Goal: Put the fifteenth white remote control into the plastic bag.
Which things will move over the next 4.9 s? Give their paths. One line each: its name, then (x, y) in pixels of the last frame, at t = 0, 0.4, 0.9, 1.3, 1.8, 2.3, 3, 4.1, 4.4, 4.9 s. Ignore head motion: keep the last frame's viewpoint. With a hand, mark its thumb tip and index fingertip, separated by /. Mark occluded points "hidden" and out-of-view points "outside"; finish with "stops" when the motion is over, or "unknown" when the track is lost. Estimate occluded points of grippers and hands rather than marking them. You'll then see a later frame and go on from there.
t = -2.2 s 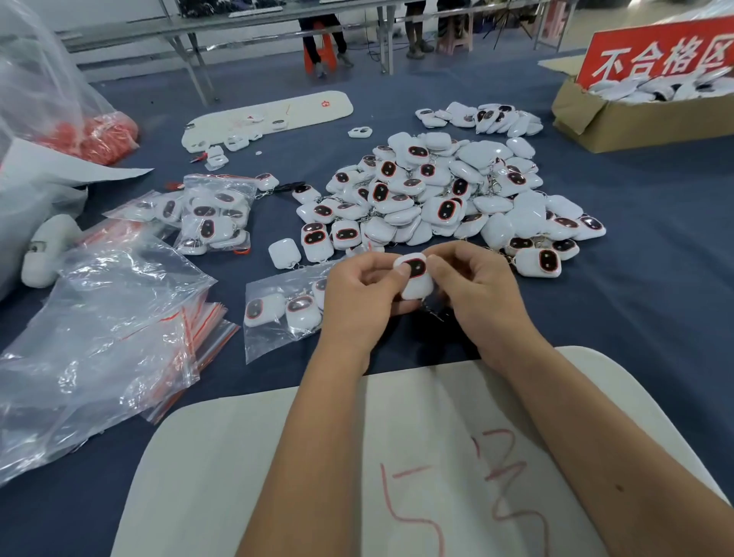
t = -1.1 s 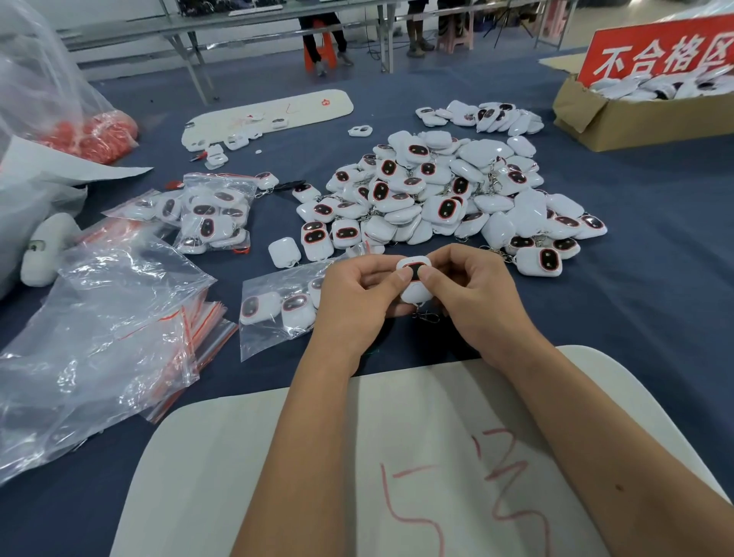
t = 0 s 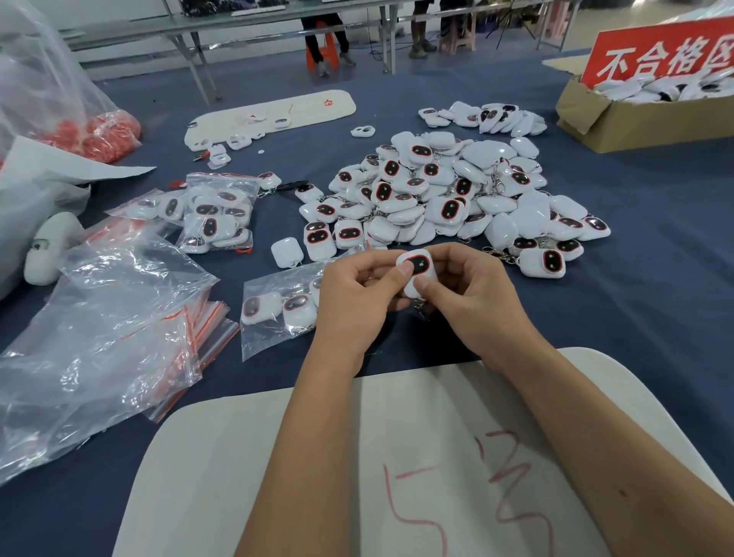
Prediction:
white remote control with keychain: (417, 272) (420, 269) (417, 264) (409, 294) hidden hidden hidden hidden hidden hidden
white remote control with keychain: (542, 264) (542, 264) (542, 264) (542, 264) (542, 264) (479, 273) (410, 276) (416, 283) stops
clear zip bag holding remotes: (288, 308) (288, 308) (280, 307) (303, 303) (303, 305) (327, 306) (290, 316) stops
left hand: (406, 267)/(412, 259) (367, 245)/(366, 251) (343, 268)/(349, 265) (394, 258)/(393, 260) (386, 250)/(385, 252) (432, 297)/(439, 297) (403, 264)/(405, 262) (410, 274)/(403, 260) (415, 276)/(405, 262) (414, 276)/(407, 265)
right hand: (415, 279)/(407, 261) (421, 277)/(415, 262) (425, 267)/(419, 253) (411, 276)/(421, 282) (448, 265)/(435, 257) (470, 280)/(469, 259) (424, 289)/(420, 261) (423, 269)/(419, 270) stops

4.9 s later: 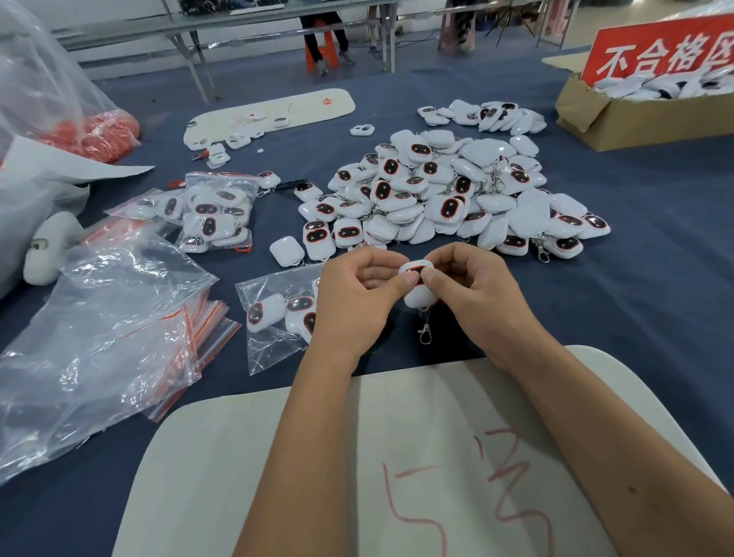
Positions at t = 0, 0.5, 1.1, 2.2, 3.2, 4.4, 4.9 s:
white remote control with keychain: (419, 284) (419, 278) (425, 263) hidden hidden hidden hidden
white remote control with keychain: hidden hidden hidden hidden (439, 245) (429, 267) (431, 279)
clear zip bag holding remotes: (289, 316) (289, 316) (282, 318) (302, 313) (308, 304) stops
left hand: (413, 275)/(407, 263) (402, 259)/(401, 259) (360, 268)/(342, 254) (376, 244)/(380, 249) (398, 277)/(415, 268) (429, 254)/(433, 265) (421, 269)/(418, 271)
right hand: (424, 270)/(420, 271) (416, 286)/(419, 269) (430, 262)/(426, 249) (409, 307)/(371, 288) (442, 259)/(446, 238) (445, 255)/(435, 258) (442, 260)/(435, 260)

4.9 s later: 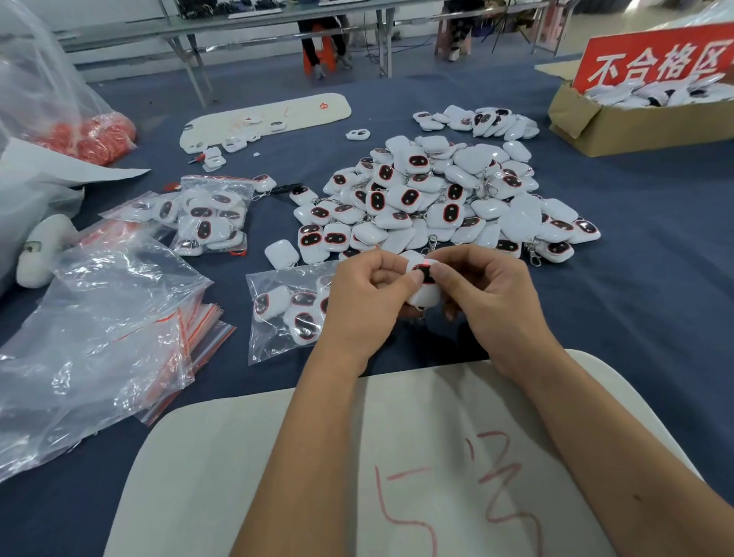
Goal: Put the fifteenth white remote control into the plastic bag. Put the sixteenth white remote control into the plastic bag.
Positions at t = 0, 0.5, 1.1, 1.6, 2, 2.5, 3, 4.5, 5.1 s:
left hand: (414, 273)/(411, 274) (411, 272)/(411, 274) (414, 272)/(413, 271) (397, 252)/(403, 264) (394, 263)/(355, 262) (382, 259)/(379, 279) (395, 254)/(389, 276) (409, 262)/(409, 266) (407, 263)/(408, 272)
right hand: (434, 264)/(427, 264) (431, 267)/(420, 261) (430, 272)/(420, 273) (417, 287)/(415, 275) (421, 283)/(420, 275) (422, 277)/(417, 258) (395, 301)/(375, 293) (435, 268)/(418, 255) (429, 270)/(413, 256)

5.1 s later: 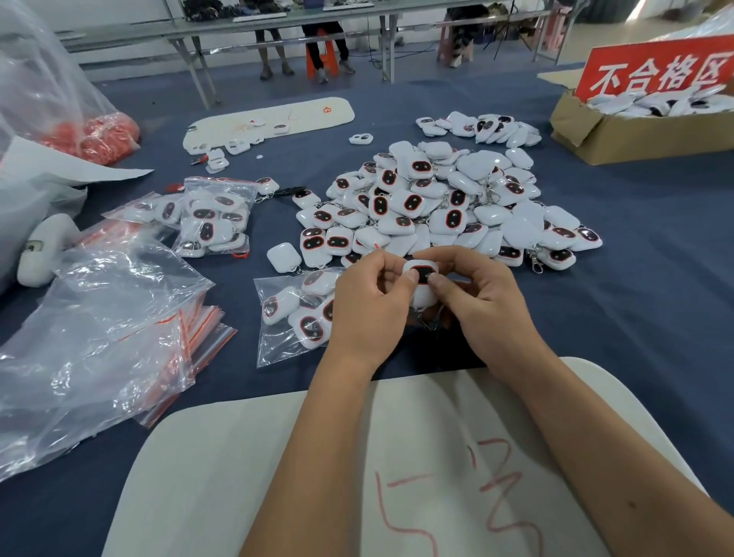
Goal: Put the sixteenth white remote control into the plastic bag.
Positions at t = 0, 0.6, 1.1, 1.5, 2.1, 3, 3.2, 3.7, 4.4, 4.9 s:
white remote control with keychain: (422, 284) (423, 282) (430, 278) (433, 276) (430, 268) (448, 257) (432, 268) hidden hidden hidden
white remote control with keychain: (396, 225) (396, 225) (396, 225) (396, 225) (396, 225) (396, 225) (396, 225) (396, 225) (396, 225) (378, 240)
clear zip bag holding remotes: (302, 315) (302, 315) (302, 315) (302, 315) (302, 315) (299, 313) (297, 313) (324, 307) (335, 306) (300, 307)
left hand: (410, 268)/(411, 277) (411, 268)/(413, 272) (419, 267)/(419, 275) (422, 266)/(428, 271) (417, 264)/(420, 263) (385, 280)/(365, 268) (376, 279)/(375, 278) (422, 274)/(422, 271) (425, 280)/(427, 284) (377, 273)/(377, 277)
right hand: (432, 275)/(416, 261) (433, 275)/(417, 261) (435, 269)/(421, 267) (438, 268)/(425, 264) (426, 281)/(421, 269) (447, 260)/(438, 259) (433, 266)/(438, 255) (422, 277)/(416, 270) (470, 266)/(457, 255) (393, 248)/(376, 235)

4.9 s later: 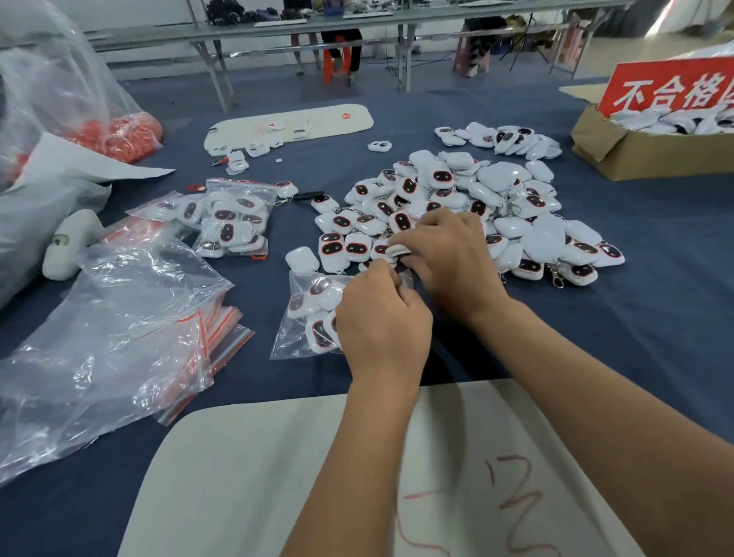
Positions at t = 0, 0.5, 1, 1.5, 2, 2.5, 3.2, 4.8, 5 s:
white remote control with keychain: (399, 249) (451, 281) (442, 290) (452, 292) (452, 289) (454, 287) (461, 282) hidden hidden
clear zip bag holding remotes: (320, 312) (323, 314) (323, 314) (323, 314) (323, 314) (323, 314) (319, 314) (358, 317) (348, 319)
left hand: (397, 282)/(396, 286) (446, 270)/(445, 275) (426, 277)/(431, 284) (446, 281)/(444, 280) (431, 284)/(440, 279) (434, 278)/(440, 276) (397, 284)/(397, 282) (486, 282)/(480, 299) (463, 267)/(464, 290)
right hand: (413, 257)/(396, 244) (453, 293)/(447, 276) (446, 298)/(438, 279) (456, 284)/(450, 286) (444, 299)/(447, 280) (448, 294)/(449, 275) (455, 289)/(463, 271) unknown

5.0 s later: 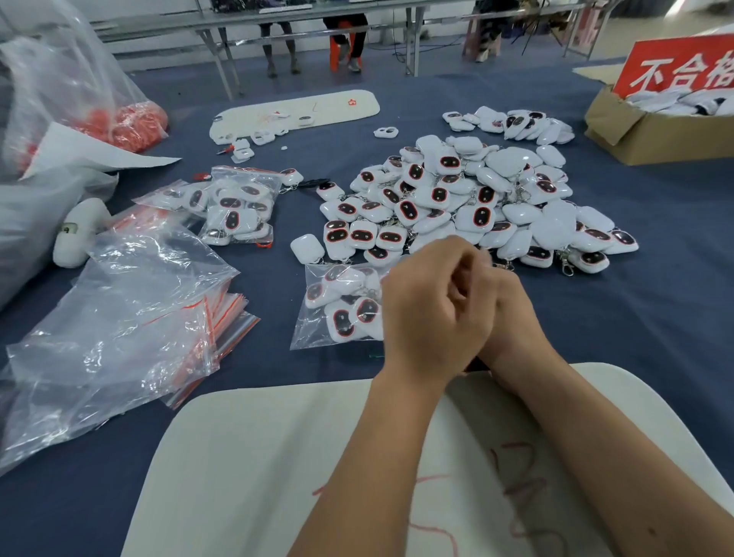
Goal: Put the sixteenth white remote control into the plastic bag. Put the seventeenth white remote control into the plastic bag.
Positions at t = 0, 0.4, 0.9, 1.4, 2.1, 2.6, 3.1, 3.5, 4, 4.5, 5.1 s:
white remote control with keychain: hidden hidden hidden hidden hidden (464, 308) (453, 285) hidden hidden hidden hidden
clear zip bag holding remotes: (352, 304) (381, 300) (380, 297) (384, 298) (385, 299) (393, 298) (341, 300) (329, 307) (308, 316) (329, 312) (316, 319)
left hand: (469, 252)/(470, 275) (337, 302)/(345, 270) (331, 303)/(336, 267) (341, 275)/(352, 263) (374, 300)/(360, 262) (410, 280)/(354, 249) (461, 269)/(428, 278) (417, 261)/(414, 272) (391, 253)/(394, 266) (407, 238)/(405, 261) (388, 249)/(386, 264)
right hand: (436, 288)/(439, 301) (436, 276)/(429, 254) (437, 279)/(429, 255) (438, 281)/(429, 257) (436, 281)/(429, 256) (487, 270)/(477, 259) (475, 271)/(469, 268) (431, 299)/(399, 281) (416, 325)/(374, 290) (415, 315)/(391, 301) (447, 297)/(410, 286)

